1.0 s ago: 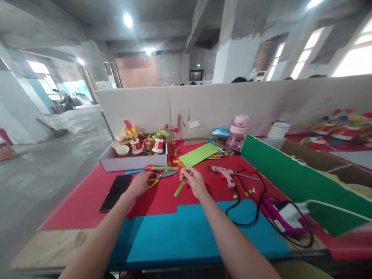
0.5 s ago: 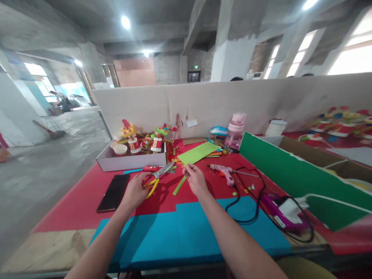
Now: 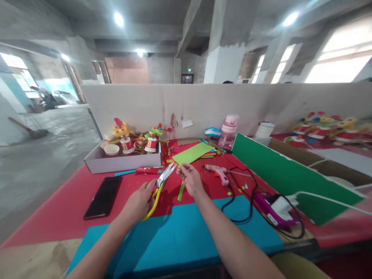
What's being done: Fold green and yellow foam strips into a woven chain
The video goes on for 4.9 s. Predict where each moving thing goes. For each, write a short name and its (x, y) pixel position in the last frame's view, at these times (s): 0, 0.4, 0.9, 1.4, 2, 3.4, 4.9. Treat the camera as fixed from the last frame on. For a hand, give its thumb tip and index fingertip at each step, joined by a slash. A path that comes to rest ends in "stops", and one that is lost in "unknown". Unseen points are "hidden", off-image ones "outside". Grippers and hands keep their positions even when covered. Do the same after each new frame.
yellow-handled scissors: (159, 187) (161, 189) (161, 188) (162, 189) (163, 189) (161, 188) (150, 172)
green and yellow woven chain: (180, 167) (179, 169) (178, 169) (179, 170) (179, 169) (177, 168) (184, 175)
left hand: (151, 197)/(156, 180) (153, 198)/(159, 183) (153, 198)/(159, 183) (157, 197)/(161, 184) (157, 197)/(162, 186) (156, 196)/(161, 185) (143, 177)/(148, 169)

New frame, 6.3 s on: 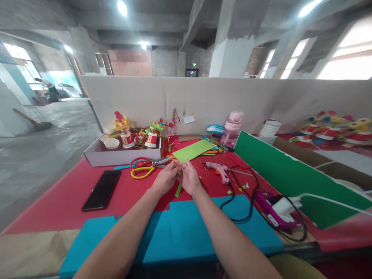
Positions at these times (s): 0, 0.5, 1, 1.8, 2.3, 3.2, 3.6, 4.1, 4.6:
left hand: (175, 175)/(184, 171) (173, 168)/(174, 164) (174, 170)/(174, 160) (171, 164)/(169, 163) (174, 170)/(173, 165) (173, 167)/(170, 164) (173, 166)/(172, 163) (173, 166)/(172, 167) (174, 169)/(172, 167)
right hand: (186, 158)/(177, 160) (175, 165)/(175, 166) (177, 165)/(178, 163) (175, 168)/(176, 162) (175, 165)/(174, 165) (179, 163)/(178, 163) (175, 166)/(176, 165) (174, 168)/(175, 165) (177, 162)/(176, 166)

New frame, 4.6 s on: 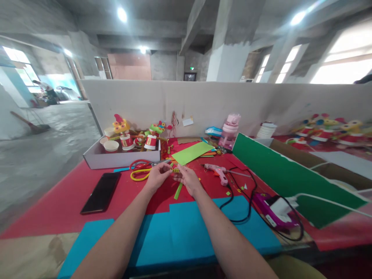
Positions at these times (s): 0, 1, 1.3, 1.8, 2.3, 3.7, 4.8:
green and yellow woven chain: (175, 170) (173, 169) (173, 169) (178, 168) (169, 149) stops
narrow green foam strip: hidden hidden hidden (169, 167) (170, 165) (162, 176) (170, 170)
left hand: (174, 171)/(172, 169) (172, 170)/(171, 167) (174, 172)/(174, 167) (171, 167)/(170, 169) (171, 171)/(173, 172) (168, 163)/(167, 166) (164, 177)/(163, 177)
right hand: (177, 165)/(176, 168) (178, 164)/(178, 167) (176, 167)/(176, 168) (180, 166)/(182, 166) (170, 145)/(169, 146) (167, 169)/(169, 166) (198, 188)/(193, 188)

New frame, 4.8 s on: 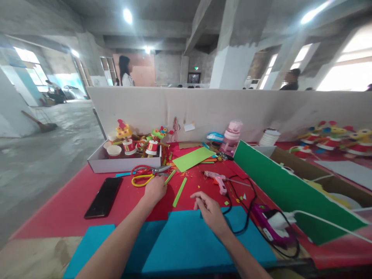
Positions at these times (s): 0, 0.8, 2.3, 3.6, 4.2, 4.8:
narrow green foam strip: (170, 177) (175, 173) (154, 172) stops
narrow green foam strip: (180, 191) (181, 171) (160, 169) stops
lime green foam sheet: (194, 158) (194, 158) (194, 156) (180, 193) (176, 190) (182, 171)
left hand: (164, 184)/(164, 183) (167, 178)/(168, 177) (186, 165)/(185, 163) (152, 207)/(158, 209) (159, 194)/(165, 189) (157, 179)/(163, 173)
right hand: (196, 197)/(191, 197) (196, 188)/(191, 186) (192, 189)/(185, 188) (220, 196)/(219, 201) (188, 195)/(187, 185) (186, 219)/(193, 197)

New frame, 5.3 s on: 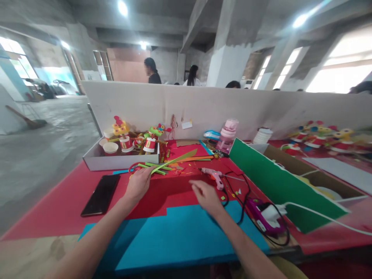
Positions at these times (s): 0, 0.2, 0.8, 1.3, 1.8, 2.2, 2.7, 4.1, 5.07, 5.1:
lime green foam sheet: (173, 160) (174, 162) (170, 191) (172, 185) (170, 187) (170, 188) (170, 188) (171, 188) (175, 187) (175, 187)
left hand: (149, 173)/(155, 167) (148, 175)/(154, 168) (159, 201)/(165, 195) (154, 193)/(158, 195) (147, 189)/(142, 194) (146, 188)/(143, 192) (146, 187)/(144, 190) (147, 186)/(145, 188) (152, 192)/(167, 190) (152, 192)/(167, 190)
right hand: (194, 186)/(188, 182) (175, 208)/(172, 192) (171, 209)/(169, 191) (192, 186)/(186, 188) (191, 183)/(192, 184) (192, 185)/(192, 184) (192, 184)/(192, 183) (192, 183)/(192, 181) (193, 186)/(195, 186) (193, 185)/(195, 186)

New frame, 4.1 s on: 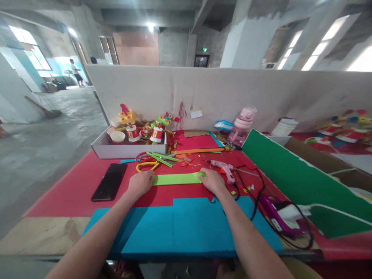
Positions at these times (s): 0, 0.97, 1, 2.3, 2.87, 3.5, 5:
left hand: (153, 176)/(152, 177) (158, 182)/(173, 180) (158, 182)/(173, 180) (157, 182)/(173, 180) (176, 200)/(179, 182) (176, 199)/(180, 183) (150, 210)/(149, 185)
right hand: (200, 175)/(200, 173) (201, 178)/(203, 178) (201, 177)/(203, 178) (202, 176)/(205, 176) (207, 174)/(208, 170) (176, 205)/(178, 181) unknown

